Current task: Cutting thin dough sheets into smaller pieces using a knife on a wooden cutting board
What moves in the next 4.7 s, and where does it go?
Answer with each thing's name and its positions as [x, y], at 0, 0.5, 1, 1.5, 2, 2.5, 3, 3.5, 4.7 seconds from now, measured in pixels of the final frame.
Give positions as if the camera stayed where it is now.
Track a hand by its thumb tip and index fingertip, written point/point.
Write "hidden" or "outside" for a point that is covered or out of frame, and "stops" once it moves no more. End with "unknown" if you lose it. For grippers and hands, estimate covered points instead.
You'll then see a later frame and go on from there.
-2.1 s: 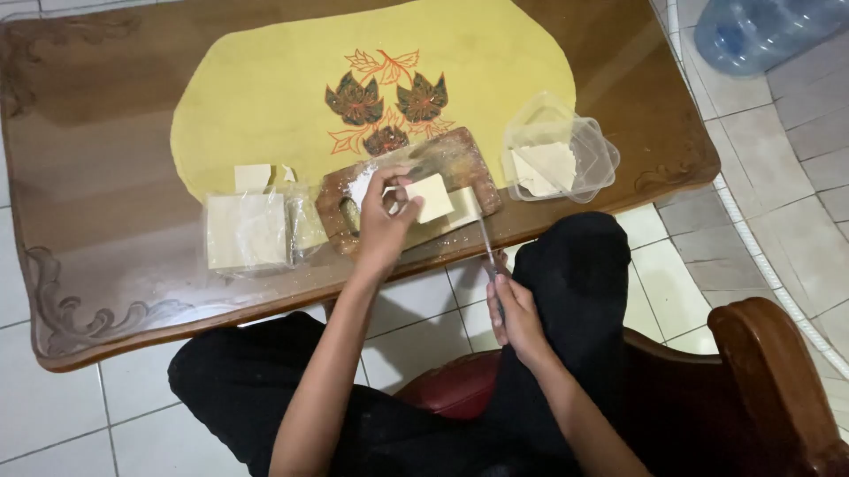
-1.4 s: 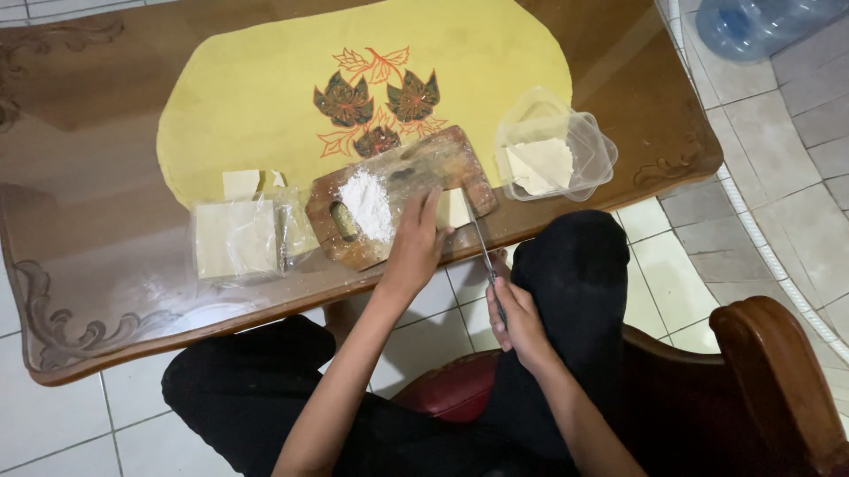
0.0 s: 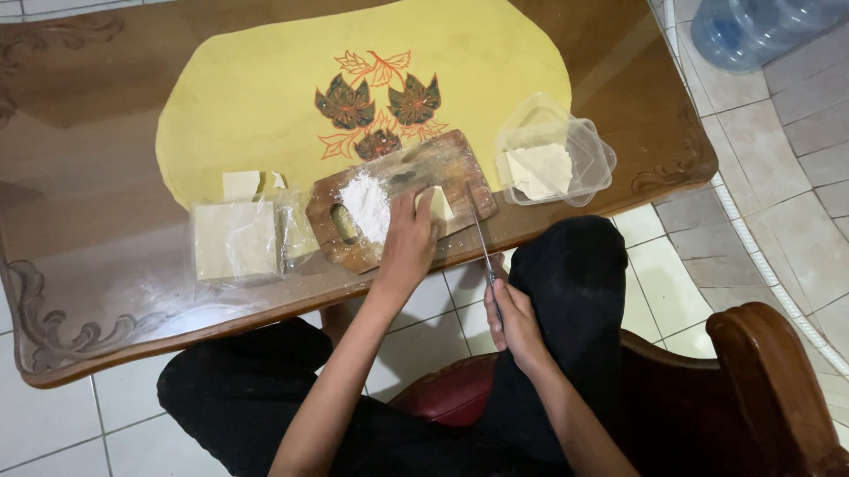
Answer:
black-handled kitchen knife: [484, 249] [482, 251] [493, 255] [616, 135] [610, 140] [609, 138] [591, 139] [586, 136] [589, 130]
stack of small cut dough pieces: [435, 205] [440, 210] [440, 214] [524, 181] [546, 170] [528, 172] stops
left hand: [440, 221]/[434, 188] [447, 227]/[430, 189] [443, 224]/[437, 207] [525, 189]/[520, 174] [527, 180]/[526, 163] [520, 196]/[510, 185] [472, 314]/[479, 308] [299, 244]/[297, 244] [255, 232]/[257, 228]
right hand: [500, 282]/[486, 303] [490, 283]/[481, 303] [484, 294]/[489, 302] [565, 188]/[603, 179] [571, 194]/[604, 178] [574, 193]/[607, 174] [560, 193]/[598, 173] [569, 190]/[594, 190] [576, 171]/[589, 188]

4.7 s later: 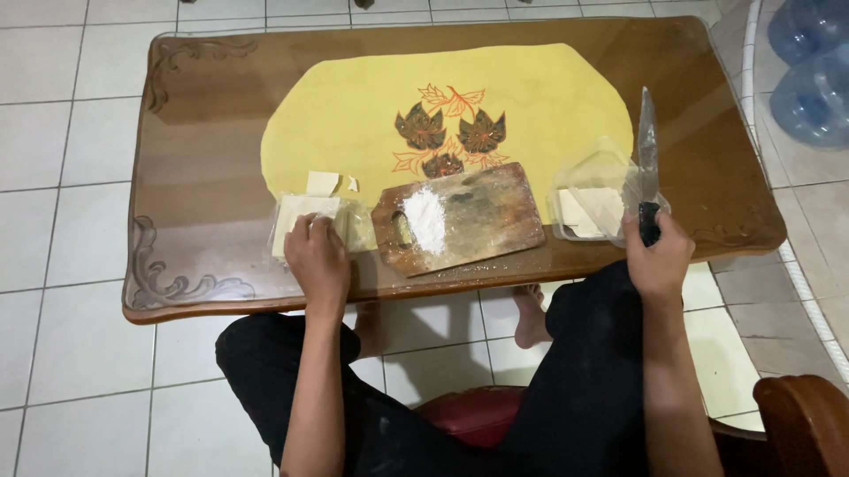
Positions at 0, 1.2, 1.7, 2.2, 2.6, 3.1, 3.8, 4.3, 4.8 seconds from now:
black-handled kitchen knife: [647, 179] [646, 179] [535, 160] [524, 178] [495, 225] [438, 231] [446, 239] [446, 227] [463, 219]
large square dough sheet: [305, 219] [330, 228] [453, 215] [447, 223] [434, 223] [419, 226] [423, 232] stops
left hand: [328, 225]/[330, 221] [369, 231]/[369, 230] [422, 199]/[424, 201] [422, 204]/[440, 189] [426, 228]/[426, 204] [417, 227]/[420, 205] [422, 233]/[427, 217] [430, 228]/[433, 213] [429, 228]/[428, 213]
right hand: [630, 215]/[642, 234] [632, 221]/[647, 245] [510, 206]/[519, 212] [474, 230]/[493, 227] [490, 240]/[491, 267] [461, 258]/[476, 281] [467, 266]/[462, 290] [471, 254]/[476, 292] [477, 241]/[479, 274]

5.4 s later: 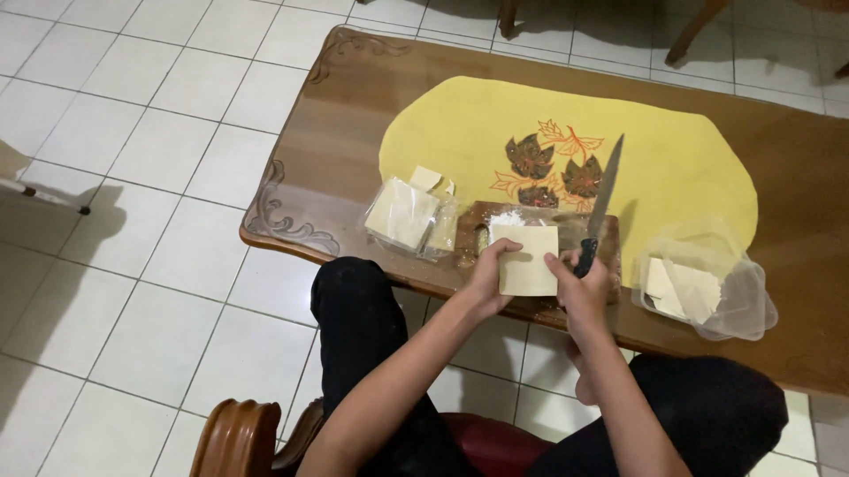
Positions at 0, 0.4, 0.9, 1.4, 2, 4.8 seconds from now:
black-handled kitchen knife: [598, 215] [588, 223] [522, 250] [540, 250] [557, 255] [523, 269]
large square dough sheet: [525, 258] [512, 240] [508, 243] [504, 245] [507, 246] [514, 246]
left hand: [521, 250]/[529, 243] [506, 243]/[507, 224] [506, 248]/[509, 233] [502, 246]/[505, 234] [507, 248]/[510, 236] [512, 234]/[518, 227]
right hand: [549, 254]/[569, 265] [544, 264]/[563, 277] [539, 283]/[527, 313] [549, 282]/[533, 308] [559, 280]/[544, 312] unknown

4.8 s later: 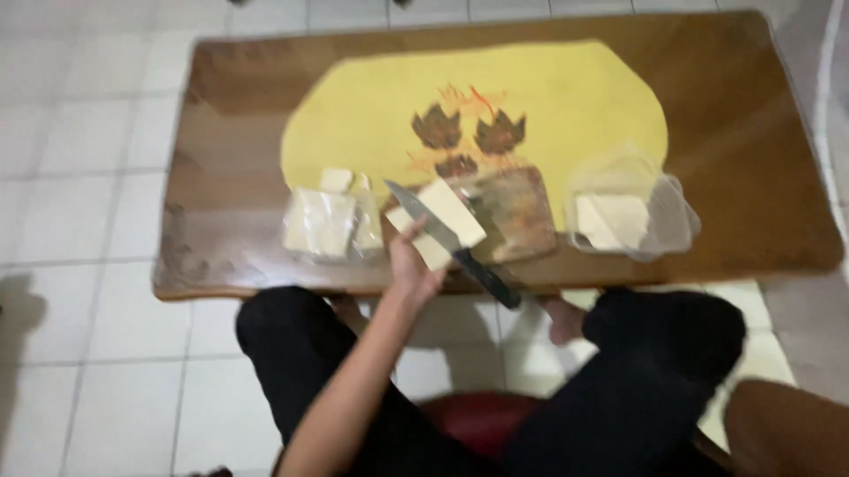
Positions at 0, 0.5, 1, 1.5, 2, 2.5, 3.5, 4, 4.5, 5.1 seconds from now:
black-handled kitchen knife: [451, 244] [448, 236] [453, 241] [460, 230] [478, 228] [475, 230] [449, 239] [473, 223] [476, 220] [464, 218]
left hand: [428, 213]/[437, 202] [429, 208]/[437, 199] [431, 212]/[437, 202] [442, 209]/[446, 198] [432, 207]/[447, 197] [427, 203]/[435, 195] [424, 202]/[439, 198] [416, 193]/[430, 190] [430, 194]/[442, 188] [439, 200]/[457, 199]

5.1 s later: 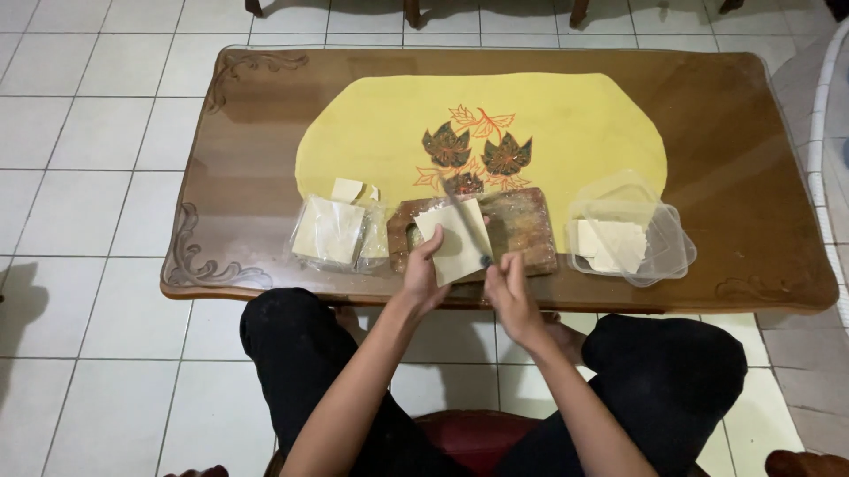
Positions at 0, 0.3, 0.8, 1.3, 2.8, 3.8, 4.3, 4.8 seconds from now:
black-handled kitchen knife: [471, 236] [467, 240] [509, 232] [505, 226] [490, 224] [487, 225] [518, 226] [494, 235]
left hand: [448, 217]/[464, 218] [450, 218]/[472, 214] [442, 224]/[458, 220] [403, 211]/[453, 211] [453, 244]/[470, 240] [459, 232]/[477, 228] [455, 230]/[473, 222] [424, 220]/[445, 213]
right hand: [492, 268]/[493, 273] [487, 270]/[488, 273] [514, 256]/[516, 258] [483, 274]/[515, 259] [500, 252]/[493, 227] [502, 257]/[493, 232] [519, 247]/[523, 228] [471, 280]/[504, 250]

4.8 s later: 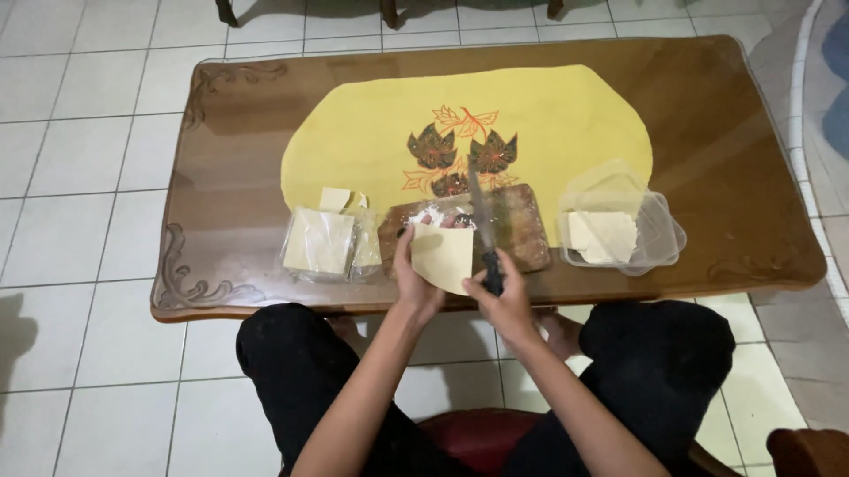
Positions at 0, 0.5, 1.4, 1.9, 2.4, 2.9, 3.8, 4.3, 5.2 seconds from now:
black-handled kitchen knife: [484, 232] [459, 249] [462, 235] [497, 225] [497, 211] [555, 172] [434, 242] [445, 236] [493, 229]
large square dough sheet: [442, 257] [450, 244] [449, 246] [451, 249] [447, 253] [486, 252] [413, 229] [423, 229] [427, 236]
left hand: [413, 223]/[433, 213] [438, 237]/[453, 233] [439, 242]/[458, 233] [441, 232]/[461, 214] [430, 232]/[445, 204] [443, 236]/[485, 235] [386, 224]/[416, 217] [400, 222]/[435, 216] [409, 222]/[430, 224]
right hand: [464, 278]/[496, 246] [461, 280]/[467, 253] [474, 268]/[470, 242] [502, 245]/[500, 222] [479, 259]/[501, 226] [522, 226]/[555, 190] [452, 283]/[442, 252] [457, 276]/[449, 249] [493, 244]/[494, 224]

